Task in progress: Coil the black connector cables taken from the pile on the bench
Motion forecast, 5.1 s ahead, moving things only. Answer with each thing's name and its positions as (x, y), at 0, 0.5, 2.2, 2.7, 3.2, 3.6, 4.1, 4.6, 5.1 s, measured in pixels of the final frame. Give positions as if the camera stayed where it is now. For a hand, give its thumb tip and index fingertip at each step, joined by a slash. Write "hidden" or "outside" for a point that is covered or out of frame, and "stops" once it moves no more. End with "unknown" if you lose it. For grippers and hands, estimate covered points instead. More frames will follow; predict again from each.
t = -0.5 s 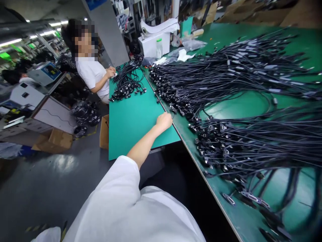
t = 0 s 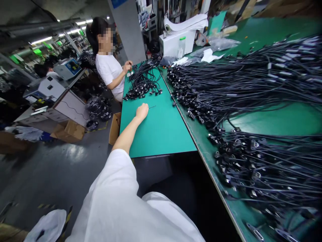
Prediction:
left hand: (147, 109)/(147, 108) (206, 124)/(209, 124) unknown

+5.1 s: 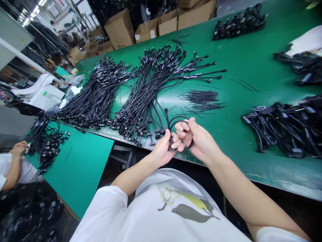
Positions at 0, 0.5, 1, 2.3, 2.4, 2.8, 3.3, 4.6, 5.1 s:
black connector cable: (174, 128) (178, 132) (183, 143) (190, 141) (190, 140) (189, 145) (186, 138) (182, 153) (184, 140)
left hand: (167, 126)/(175, 141) (177, 140)/(182, 142) (183, 138)/(188, 151) (194, 143)/(196, 149) (193, 143)/(196, 148) (190, 148)/(191, 154) (185, 142)/(187, 150) (184, 150)/(180, 160) (184, 145)/(181, 152)
right hand: (193, 114)/(190, 129) (176, 124)/(179, 128) (178, 113)/(180, 114) (195, 120)/(196, 139) (197, 120)/(195, 140) (182, 134)/(185, 142) (188, 133)/(185, 128) (184, 154)/(191, 155) (243, 86)/(249, 82)

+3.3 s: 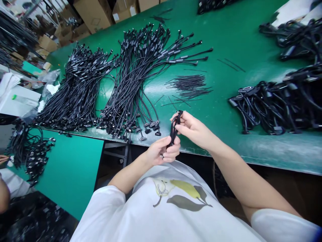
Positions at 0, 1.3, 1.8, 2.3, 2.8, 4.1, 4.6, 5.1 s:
black connector cable: (174, 131) (172, 146) (172, 133) (167, 132) (161, 123) (152, 127) (161, 129) (161, 131)
black twist tie: (228, 65) (228, 65) (224, 64) (220, 62) (160, 127) hidden hidden hidden
left hand: (172, 136)/(175, 143) (172, 143)/(170, 153) (171, 139)/(170, 145) (166, 136)/(166, 143) (161, 126)/(166, 121) (145, 120)/(162, 126) (157, 129)/(166, 135) (159, 127)/(168, 124)
right hand: (175, 126)/(172, 120) (173, 146)/(180, 146) (227, 67)/(233, 62) (222, 69)/(221, 69) (166, 130)/(165, 129) (159, 123)/(164, 130) (164, 128)/(168, 135) (160, 133)/(169, 140)

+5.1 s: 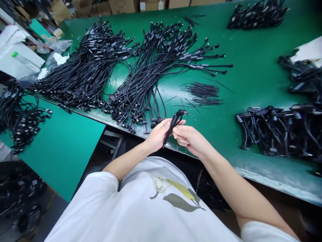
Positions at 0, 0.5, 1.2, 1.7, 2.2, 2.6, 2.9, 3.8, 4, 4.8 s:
black connector cable: (173, 126) (167, 119) (172, 121) (174, 125) (181, 138) (184, 130) (183, 135) (183, 137) (183, 138) (162, 133)
left hand: (173, 121)/(180, 121) (162, 109)/(170, 109) (155, 103)/(176, 112) (164, 107)/(175, 111) (177, 143)/(174, 149) (183, 133)/(180, 142) (182, 139)/(184, 145) (178, 138)/(183, 145) (176, 138)/(180, 143) (161, 125)/(169, 123)
right hand: (172, 127)/(177, 136) (169, 131)/(171, 128) (173, 132)/(171, 131) (174, 134)/(172, 135) (180, 142)/(178, 132) (186, 131)/(185, 135) (192, 130)/(191, 140) (196, 129)/(194, 119) (195, 131)/(194, 126) (172, 152)/(168, 145)

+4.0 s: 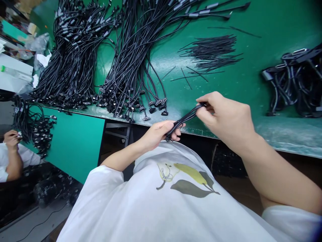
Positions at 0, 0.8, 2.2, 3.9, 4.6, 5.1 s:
black connector cable: (185, 119) (158, 118) hidden hidden hidden hidden
black connector cable: hidden hidden hidden (79, 17) (118, 94) (165, 95)
left hand: (175, 121)/(183, 125) (154, 109)/(166, 105) (164, 117)/(165, 111) (62, 47)/(71, 47) (95, 89)/(111, 101) (140, 112)/(153, 117)
right hand: (200, 107)/(198, 100) (172, 138)/(167, 130) unknown

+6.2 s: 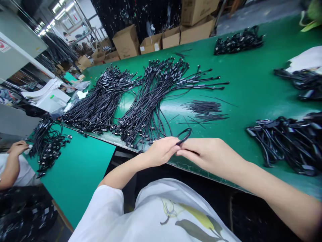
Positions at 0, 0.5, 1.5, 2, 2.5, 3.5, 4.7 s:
black connector cable: (183, 137) (175, 133) (186, 153) (190, 151) (175, 138) (194, 154) (185, 141)
left hand: (182, 147)/(180, 150) (168, 131)/(175, 142) (187, 141)/(197, 159) (190, 142)/(195, 157) (177, 138)/(180, 143) (193, 159)/(190, 169) (182, 149)/(186, 145)
right hand: (182, 147)/(186, 152) (187, 124)/(186, 133) (190, 118)/(189, 120) (194, 111)/(189, 121) (194, 144)/(197, 127) (197, 152)/(192, 160) (182, 156)/(184, 152)

